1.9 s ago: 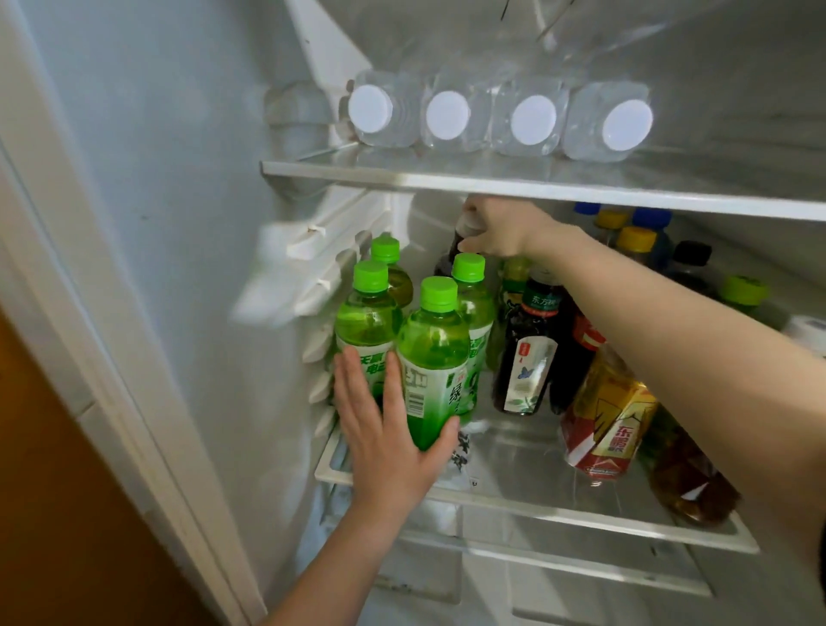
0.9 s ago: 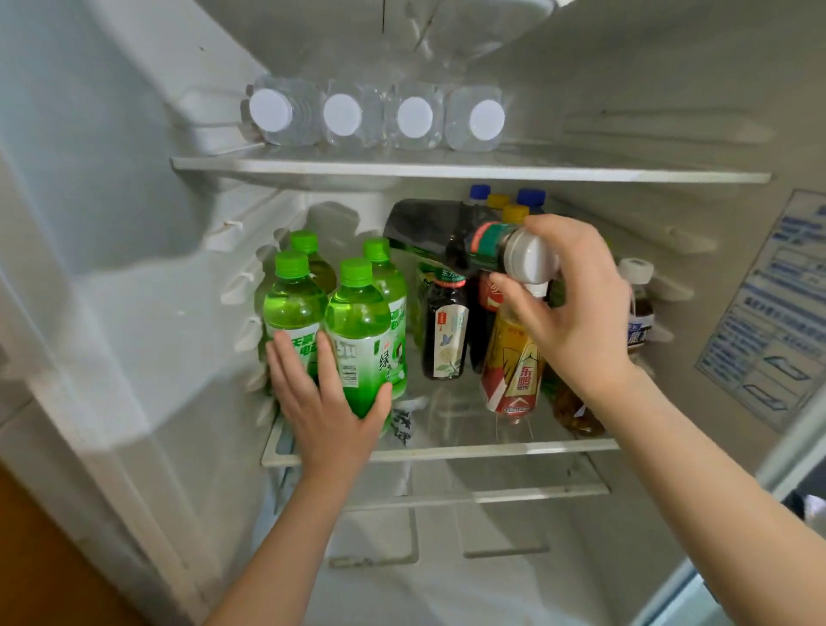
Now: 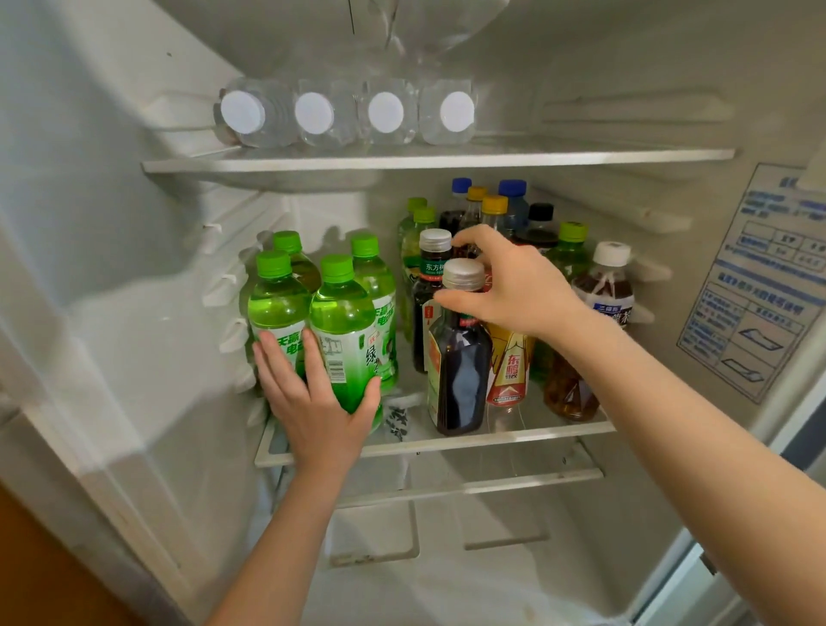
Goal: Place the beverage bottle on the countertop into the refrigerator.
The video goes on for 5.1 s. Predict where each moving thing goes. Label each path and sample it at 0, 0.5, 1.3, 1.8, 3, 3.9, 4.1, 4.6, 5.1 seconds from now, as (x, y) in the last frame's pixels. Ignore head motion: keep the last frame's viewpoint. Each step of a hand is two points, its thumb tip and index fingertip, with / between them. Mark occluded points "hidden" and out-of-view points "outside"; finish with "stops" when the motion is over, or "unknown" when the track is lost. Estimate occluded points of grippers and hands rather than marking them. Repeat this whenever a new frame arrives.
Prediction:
dark tea bottle with white cap and green neck band: (460, 355) (454, 345) (450, 335) (449, 334) (450, 334) (448, 327) stops
green tea bottle with green cap: (376, 307) (376, 307) (376, 307) (376, 307) (382, 315) (379, 274) (378, 273) (378, 268) (375, 266)
left hand: (372, 371)/(304, 328) (373, 369)/(301, 326) (372, 368)/(299, 325) (374, 367)/(300, 325) (375, 237)/(371, 213) (391, 225)/(366, 227) (373, 238)/(380, 222) (387, 231)/(370, 219) (381, 245)/(371, 217)
right hand: (436, 296)/(449, 247) (442, 294)/(438, 248) (429, 280)/(433, 248) (444, 330)/(479, 280) (429, 264)/(430, 241) (418, 277)/(427, 248) stops

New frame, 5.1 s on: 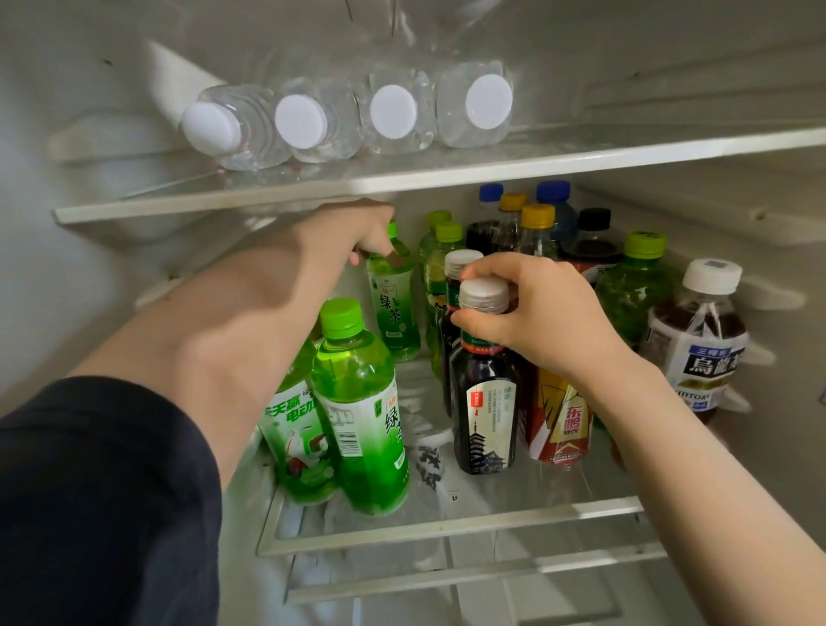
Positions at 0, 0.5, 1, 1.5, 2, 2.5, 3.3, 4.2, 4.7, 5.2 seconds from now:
green tea bottle with green cap: (394, 294) (394, 294) (397, 295) (386, 240) stops
green tea bottle with green cap: (360, 409) (360, 409) (360, 409) (360, 409) (373, 402) (385, 337) (393, 321) (390, 313) (397, 317) (397, 317)
green tea bottle with green cap: (298, 422) (298, 422) (298, 422) (298, 422) (298, 422) (298, 422) (298, 422) (298, 422) (279, 397) (342, 386)
left hand: (400, 268)/(387, 235) (395, 251)/(386, 223) (389, 247)/(379, 215) (395, 251)/(382, 264) (379, 324)/(371, 298) (380, 274)/(398, 254) (409, 332)/(355, 286) (430, 346)/(362, 292) (358, 430)/(258, 398) (373, 410)/(342, 379)

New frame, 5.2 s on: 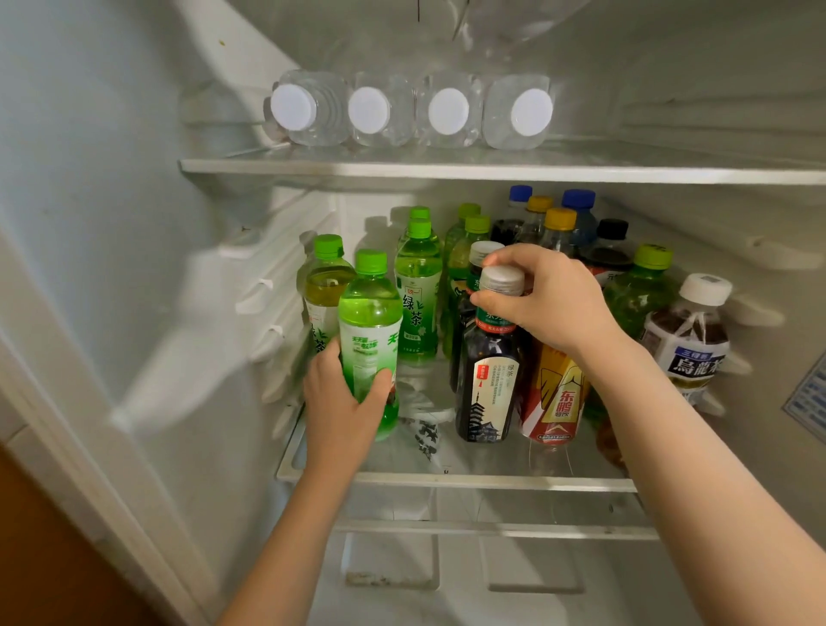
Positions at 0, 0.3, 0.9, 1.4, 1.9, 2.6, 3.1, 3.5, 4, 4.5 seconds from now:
green tea bottle with green cap: (370, 342) (390, 342) (402, 325) (406, 319) (414, 313) (414, 312) (416, 313) (416, 265) stops
yellowish green tea bottle with green cap: (327, 307) (327, 307) (327, 307) (327, 307) (327, 307) (327, 307) (327, 307) (327, 307) (349, 311) (379, 345)
left hand: (390, 370)/(366, 340) (423, 375)/(375, 347) (420, 357)/(371, 317) (430, 367)/(398, 324) (433, 362)/(407, 331) (429, 359)/(396, 325) (434, 359)/(406, 327) (381, 351)/(355, 329) (371, 358)/(314, 330) (403, 402)/(342, 358)
right hand: (469, 291)/(482, 257) (478, 306)/(510, 244) (478, 365)/(524, 310) (474, 368)/(518, 326) (515, 298)/(535, 270) (483, 293)/(495, 261) stops

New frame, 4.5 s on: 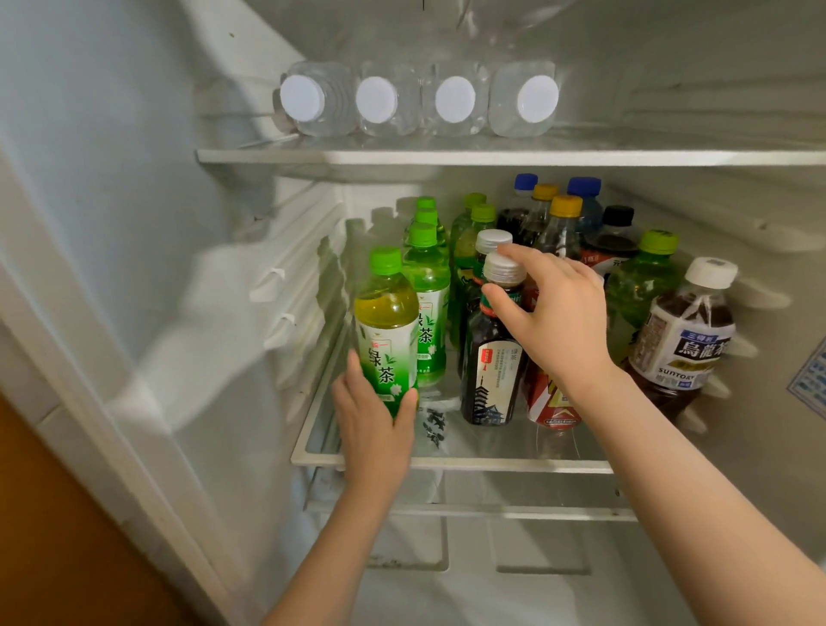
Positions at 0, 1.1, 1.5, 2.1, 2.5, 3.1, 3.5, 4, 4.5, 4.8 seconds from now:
yellowish green tea bottle with green cap: (387, 333) (421, 335) (420, 335) (420, 335) (422, 337) (422, 338) (426, 338) (425, 340) (425, 340) hidden
orange energy drink bottle with white cap: (550, 394) (550, 394) (550, 394) (560, 351) (559, 353) (552, 350) stops
oolong tea bottle with white cap: (679, 346) (679, 346) (679, 346) (679, 346) (679, 346) (663, 354) (661, 352) (651, 359) stops
left hand: (412, 389)/(351, 346) (450, 409)/(417, 367) (451, 412)/(419, 371) (452, 412)/(419, 370) (457, 415)/(420, 369) (454, 411)/(418, 363) (458, 413)/(419, 361) (425, 428)/(398, 395) outside outside
right hand: (489, 281)/(504, 244) (477, 385)/(526, 344) (499, 390)/(539, 344) (542, 393)/(601, 366) (567, 412)/(617, 381) (628, 419)/(685, 382) (630, 421)/(688, 383) (630, 469)/(684, 427) outside unknown

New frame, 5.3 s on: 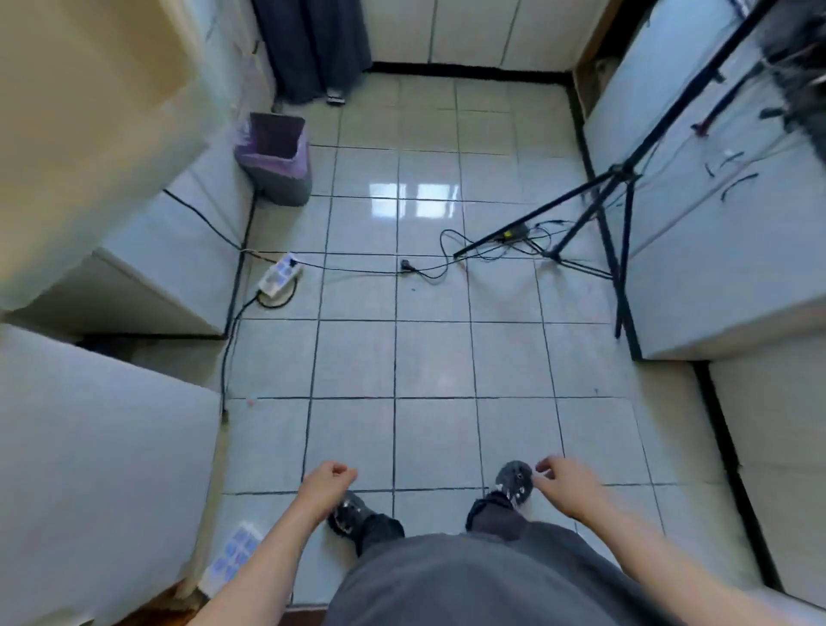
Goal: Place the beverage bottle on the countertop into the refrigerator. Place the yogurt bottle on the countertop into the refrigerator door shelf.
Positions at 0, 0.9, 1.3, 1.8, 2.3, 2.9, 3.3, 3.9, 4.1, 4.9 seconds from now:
small white AD yogurt bottle: hidden outside outside outside outside outside outside (769, 332) (691, 348) (388, 313)
small white AD yogurt bottle: hidden outside outside outside outside outside outside outside (783, 301) (414, 213)
left hand: (353, 470)/(349, 475) (696, 380)/(686, 383) outside outside outside outside outside (790, 311)/(808, 289) (696, 326)/(707, 308) (366, 305)/(356, 287)
right hand: (531, 474)/(535, 472) outside outside outside outside outside outside outside (796, 279)/(777, 277) (401, 201)/(396, 187)

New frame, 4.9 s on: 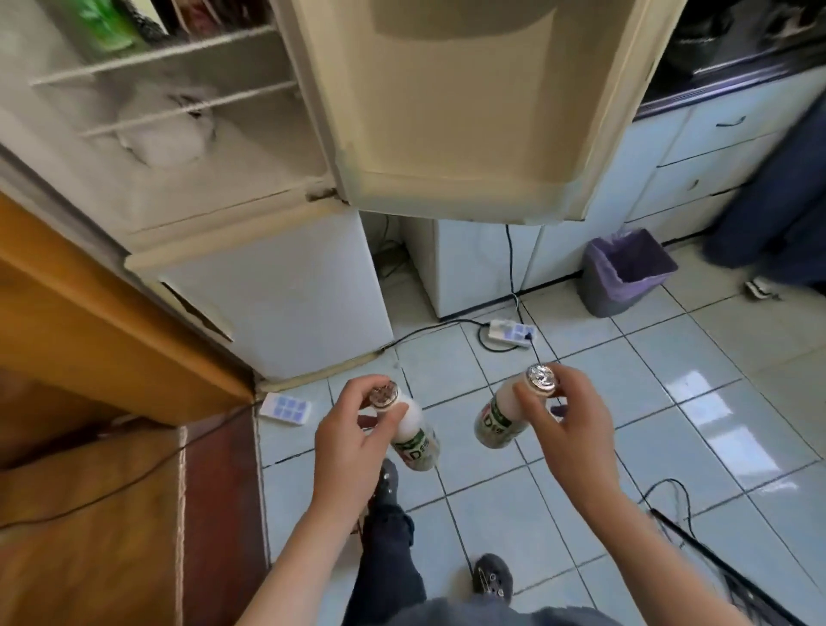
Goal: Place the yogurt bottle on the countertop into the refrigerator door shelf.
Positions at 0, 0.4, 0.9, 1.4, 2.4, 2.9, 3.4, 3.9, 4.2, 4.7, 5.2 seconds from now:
small white AD yogurt bottle: (407, 428) (343, 267) (351, 95) (384, 134) (385, 137) hidden hidden hidden hidden hidden hidden
small white AD yogurt bottle: (511, 408) (414, 238) (410, 75) (433, 138) (427, 139) hidden hidden hidden hidden hidden hidden
left hand: (399, 404)/(396, 385) (345, 249)/(337, 228) (350, 74)/(342, 53) (391, 125)/(385, 110) (413, 187)/(418, 164) (407, 431)/(414, 429) (431, 569)/(438, 554) outside outside unknown
right hand: (520, 389)/(527, 376) (427, 227)/(432, 219) (429, 74)/(432, 57) (431, 139)/(442, 132) (490, 255)/(494, 247) (401, 583)/(390, 574) outside outside outside unknown

